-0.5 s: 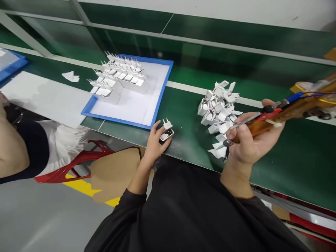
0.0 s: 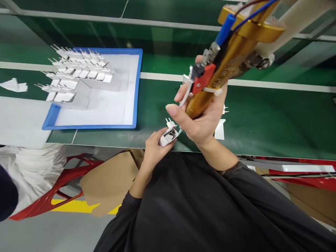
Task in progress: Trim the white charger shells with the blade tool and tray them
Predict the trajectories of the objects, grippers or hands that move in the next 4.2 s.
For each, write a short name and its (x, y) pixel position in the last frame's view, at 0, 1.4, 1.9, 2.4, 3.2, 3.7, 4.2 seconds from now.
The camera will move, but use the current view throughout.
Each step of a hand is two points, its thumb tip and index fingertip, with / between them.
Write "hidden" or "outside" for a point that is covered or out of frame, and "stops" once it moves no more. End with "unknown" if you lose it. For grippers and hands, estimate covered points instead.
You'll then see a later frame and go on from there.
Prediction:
gold pneumatic hand tool: (223, 63) (225, 67) (226, 71) (237, 79) (249, 88) (252, 85) hidden
white charger shell: (168, 136) (173, 137) (178, 138) (180, 135) (159, 128) stops
left hand: (173, 141)/(169, 131) (182, 140)/(175, 130) (190, 140)/(177, 128) (188, 138)/(179, 127) (163, 129)/(160, 121) (159, 130)/(160, 121) (165, 130)/(159, 125)
right hand: (172, 109)/(192, 84) (172, 112)/(197, 84) (174, 109)/(187, 92) unknown

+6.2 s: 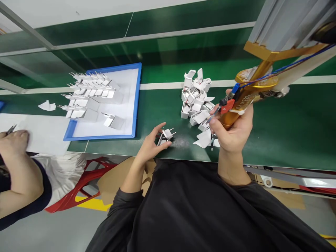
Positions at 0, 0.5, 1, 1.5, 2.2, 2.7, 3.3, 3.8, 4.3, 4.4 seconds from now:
gold pneumatic hand tool: (244, 99) (218, 96) (195, 96) (199, 98) (193, 99) (194, 105) (192, 107) (212, 107) (217, 107) (217, 107)
white charger shell: (164, 138) (164, 142) (169, 148) (170, 150) (172, 150) (174, 151) (175, 150) (146, 143) (145, 141) (145, 140)
left hand: (168, 143)/(164, 124) (169, 146)/(163, 135) (176, 151)/(173, 141) (177, 152)/(175, 143) (180, 152)/(178, 143) (187, 150)/(181, 142) (187, 149)/(182, 139) (156, 145)/(152, 137) (155, 137)/(151, 130) (155, 137)/(151, 131)
right hand: (207, 123)/(227, 99) (188, 125)/(202, 104) (155, 130)/(176, 115) (165, 129)/(179, 117) (156, 136)/(176, 116) (159, 138)/(173, 118) (165, 147)/(178, 102) (183, 130)/(203, 105) (186, 129)/(207, 105) (186, 128)/(208, 104)

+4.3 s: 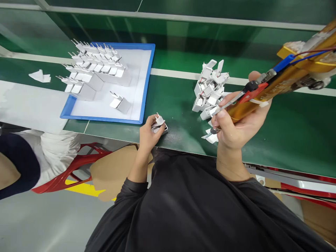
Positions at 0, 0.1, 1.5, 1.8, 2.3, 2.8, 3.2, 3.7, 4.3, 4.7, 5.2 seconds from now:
gold pneumatic hand tool: (266, 91) (266, 91) (275, 90) (272, 92) (267, 95) (260, 97) (261, 94) (267, 99) (274, 96) (254, 94) (249, 81)
white charger shell: (120, 104) (120, 104) (120, 104) (120, 104) (113, 102) (87, 82) (91, 82) (96, 81) stops
white charger shell: (160, 125) (160, 125) (161, 128) (143, 122) (123, 106) (98, 85) (102, 84) (107, 83) stops
white charger shell: (198, 104) (198, 104) (198, 104) (198, 104) (198, 104) (198, 104) (198, 104) (192, 100) (159, 124) (169, 132) (178, 139)
left hand: (164, 125)/(160, 118) (163, 125)/(160, 118) (167, 131)/(161, 121) (146, 118)/(143, 109) (132, 107)/(120, 94) (105, 83)/(79, 66) (126, 83)/(97, 57) (190, 111)/(190, 85) (160, 133)/(161, 119) (174, 135)/(169, 126) (184, 144)/(179, 132)
right hand: (215, 115)/(251, 89) (216, 114)/(252, 88) (222, 112)/(258, 84) (222, 114)/(245, 98) (219, 116)/(240, 106) (217, 116)/(237, 107) (221, 112)/(242, 98) (224, 117)/(244, 102) (223, 120)/(255, 95) (202, 127)/(226, 103) (183, 120)/(211, 109)

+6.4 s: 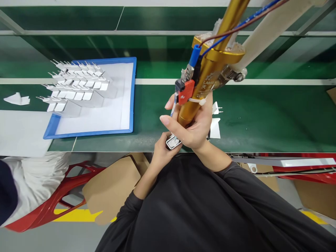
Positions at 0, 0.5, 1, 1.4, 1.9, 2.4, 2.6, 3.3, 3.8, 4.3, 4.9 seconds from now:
gold pneumatic hand tool: (204, 80) (207, 85) (209, 78) (227, 87) (228, 85) (231, 87) (231, 87) (233, 86) (229, 90) (234, 90) (244, 88)
white charger shell: (173, 141) (178, 143) (173, 135) (150, 136) (149, 131) (150, 129) (149, 132) (146, 133) (83, 113) (75, 107) hidden
left hand: (180, 145)/(175, 136) (188, 144)/(177, 132) (180, 141)/(174, 132) (158, 140)/(152, 132) (153, 129)/(149, 124) (151, 132)/(147, 117) (152, 131)/(147, 125) (144, 127)/(141, 125) (96, 110)/(84, 108) (130, 104)/(116, 92) (186, 111)/(189, 97)
right hand: (164, 119)/(183, 99) (170, 121)/(186, 100) (189, 116)/(189, 97) (195, 110)/(216, 84) (198, 109)/(220, 84) (200, 108)/(218, 87) (201, 107)/(218, 90) (205, 106)/(220, 90) (202, 110)/(219, 93) (205, 109)/(219, 92) (213, 109)/(225, 98)

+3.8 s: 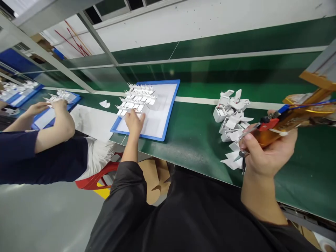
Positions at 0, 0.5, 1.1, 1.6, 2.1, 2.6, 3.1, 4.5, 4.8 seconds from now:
gold pneumatic hand tool: (284, 122) (291, 123) (309, 124) (297, 127) (277, 118) (253, 115) (254, 114) (240, 93) (250, 120)
white charger shell: hidden hidden (226, 121) (195, 147) (198, 149) (201, 155) (204, 156) (227, 174) (206, 162)
left hand: (145, 115)/(138, 112) (169, 115)/(162, 105) (221, 131)/(228, 117) (194, 157)/(197, 140) (203, 157)/(197, 143) (204, 161)/(202, 151) (206, 163)/(204, 153) (221, 162)/(213, 159) (214, 163)/(206, 157)
right hand: (242, 137)/(268, 124) (246, 135)/(269, 121) (256, 139)/(276, 129) (253, 141)/(273, 129) (235, 141)/(253, 126) (209, 137)/(229, 125) (211, 135)/(228, 125) (209, 157)/(214, 131) (208, 146)/(225, 126)

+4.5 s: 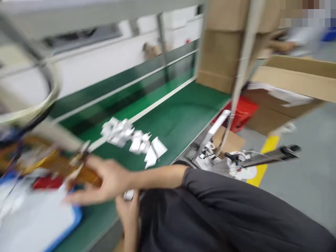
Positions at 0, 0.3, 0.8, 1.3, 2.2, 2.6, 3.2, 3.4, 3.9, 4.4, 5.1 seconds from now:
gold pneumatic hand tool: (50, 163) (75, 169) (64, 181) (62, 184) (96, 156) (105, 149) (125, 139) (133, 133) (137, 133) (133, 137) (98, 150)
white charger shell: (129, 195) (135, 191) (134, 189) (135, 186) (119, 195) (119, 198) (115, 196) (82, 195) stops
white charger shell: (116, 147) (116, 147) (116, 147) (116, 147) (116, 147) (116, 147) (116, 147) (116, 147) (116, 144) (121, 180) (130, 183)
left hand: (139, 181)/(139, 183) (145, 184)/(138, 186) (143, 183)/(136, 183) (144, 183)/(135, 180) (124, 192)/(119, 183) (127, 194)/(120, 186) (119, 193)/(109, 192) (96, 191)/(82, 192) (126, 145)/(104, 137) (129, 186)/(113, 164) (138, 185)/(131, 183)
right hand: (63, 223)/(74, 190) (65, 212)/(79, 179) (68, 206)/(69, 187) (65, 213)/(73, 186) (98, 175)/(100, 160) (102, 170)/(106, 147) (125, 157)/(122, 145) (133, 151)/(131, 140) (134, 154)/(133, 142) (127, 160)/(126, 141) (95, 179)/(101, 161)

